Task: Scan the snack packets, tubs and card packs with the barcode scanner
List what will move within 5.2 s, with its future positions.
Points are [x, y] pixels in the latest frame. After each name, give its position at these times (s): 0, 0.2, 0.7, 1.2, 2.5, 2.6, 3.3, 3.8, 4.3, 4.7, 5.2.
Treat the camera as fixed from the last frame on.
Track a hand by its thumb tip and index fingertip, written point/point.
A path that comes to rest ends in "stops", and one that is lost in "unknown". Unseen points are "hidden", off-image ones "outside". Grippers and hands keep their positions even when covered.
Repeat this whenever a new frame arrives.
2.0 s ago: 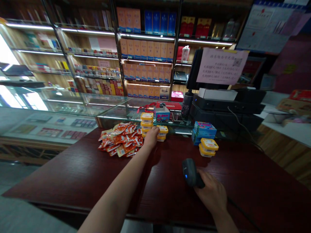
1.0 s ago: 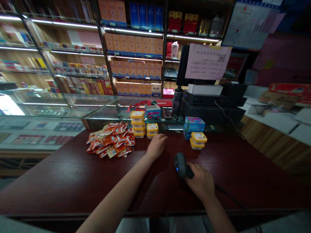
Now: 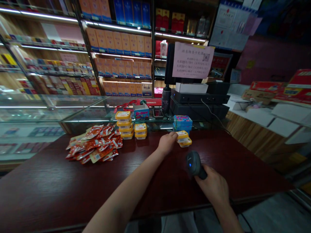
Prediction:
black barcode scanner: [195, 164] [187, 165] [167, 171] [168, 172] [168, 170] [167, 170] [168, 170] [168, 170] [168, 169] [191, 160] [197, 163]
yellow tub: [182, 136] [165, 139] [148, 144] [148, 145] [139, 124] stops
left hand: [175, 140]/[176, 138] [159, 142]/[160, 140] [144, 149]/[145, 147] [144, 149]/[146, 147] [135, 128]/[138, 127] [135, 129]/[138, 128] [137, 136]/[136, 134] [136, 136]/[136, 136] [141, 141]/[142, 137] [170, 146]/[172, 141] [179, 146]/[180, 145]
right hand: [198, 172]/[198, 168] [190, 173]/[190, 168] [169, 181]/[168, 172] [171, 180]/[171, 172] [176, 176]/[172, 168] [176, 176]/[172, 167] [175, 176]/[172, 168] [175, 176]/[172, 168] [175, 174]/[173, 167] [193, 169]/[194, 165] [198, 170]/[200, 167]

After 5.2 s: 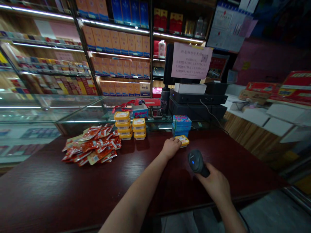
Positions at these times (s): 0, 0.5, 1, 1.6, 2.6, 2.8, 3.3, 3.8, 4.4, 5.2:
black barcode scanner: [197, 162] [178, 166] [172, 169] [173, 163] [170, 168] [170, 168] [170, 168] [174, 163] [181, 160] [181, 160]
yellow tub: [183, 141] [157, 145] [153, 146] [154, 147] [139, 118] stops
blue card pack: [182, 119] [182, 119] [182, 119] [182, 119] [182, 119] [182, 119] [182, 119] [182, 119] [184, 119] [166, 127]
left hand: [179, 146]/[180, 145] [151, 150]/[152, 148] [148, 150]/[149, 149] [147, 151]/[149, 148] [135, 124]/[137, 122] [137, 123]/[137, 122] [136, 122]/[138, 122] [153, 134]/[156, 130] [180, 125]/[183, 120] [161, 133]/[161, 132]
right hand: [198, 170]/[200, 167] [181, 175]/[181, 169] [172, 178]/[172, 168] [177, 171]/[177, 164] [177, 174]/[174, 166] [178, 174]/[174, 167] [177, 173]/[174, 166] [180, 169]/[178, 162] [188, 167]/[185, 160] [187, 167]/[186, 161]

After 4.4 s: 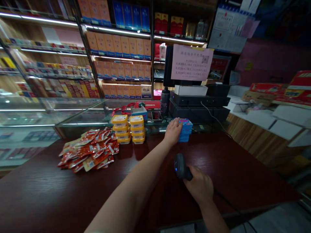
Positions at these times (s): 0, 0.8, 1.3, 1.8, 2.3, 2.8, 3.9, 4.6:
blue card pack: [184, 122] [164, 131] [150, 144] [149, 145] [150, 144] [154, 147] [121, 154] [119, 158]
left hand: [180, 129]/[183, 124] [160, 138]/[160, 137] [156, 150]/[153, 148] [156, 149]/[153, 146] [157, 149]/[153, 146] [153, 151]/[156, 149] [138, 159]/[140, 151] [182, 132]/[186, 126]
right hand: [188, 175]/[186, 167] [188, 175]/[186, 168] [181, 176]/[182, 168] [175, 175]/[178, 171] [184, 173]/[186, 168] [186, 176]/[187, 168] [185, 178]/[186, 170] [185, 177]/[182, 170]

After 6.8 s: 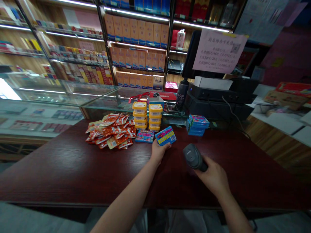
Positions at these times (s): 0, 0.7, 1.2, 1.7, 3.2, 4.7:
blue card pack: [166, 137] [156, 129] [147, 136] [146, 135] [150, 135] [148, 139]
blue card pack: [199, 120] [199, 120] [199, 120] [199, 120] [199, 120] [179, 123]
left hand: [171, 143]/[166, 138] [150, 134]/[153, 130] [148, 144]/[148, 142] [144, 141]/[147, 140] [153, 139]/[147, 133] [179, 126]/[176, 125]

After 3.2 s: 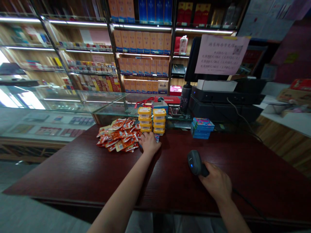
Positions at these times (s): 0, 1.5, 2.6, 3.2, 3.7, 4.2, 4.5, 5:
black barcode scanner: [196, 163] [196, 162] [202, 162] [201, 161] stops
blue card pack: [204, 123] [184, 125] [171, 138] [163, 129] [152, 139] [152, 139] [155, 138] [151, 137]
left hand: [158, 142]/[152, 136] [183, 129]/[181, 127] [176, 143]/[170, 140] [159, 135]/[161, 131] [151, 144]/[154, 141] [151, 144]/[152, 141] [159, 142]/[161, 139] [199, 130]/[203, 127]

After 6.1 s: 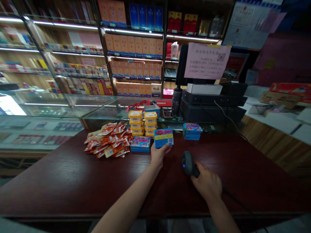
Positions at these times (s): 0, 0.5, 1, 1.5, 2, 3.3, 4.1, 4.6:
blue card pack: [164, 138] [161, 142] [162, 142] [168, 141] [142, 139] [139, 140] stops
blue card pack: [193, 127] [193, 127] [193, 127] [193, 127] [193, 127] [193, 127] [192, 127] [168, 137]
left hand: [169, 144]/[164, 141] [167, 149]/[162, 145] [167, 148]/[162, 144] [168, 148]/[166, 145] [138, 143]/[142, 139] [159, 147]/[162, 142] [190, 132]/[191, 134] [171, 143]/[166, 141]

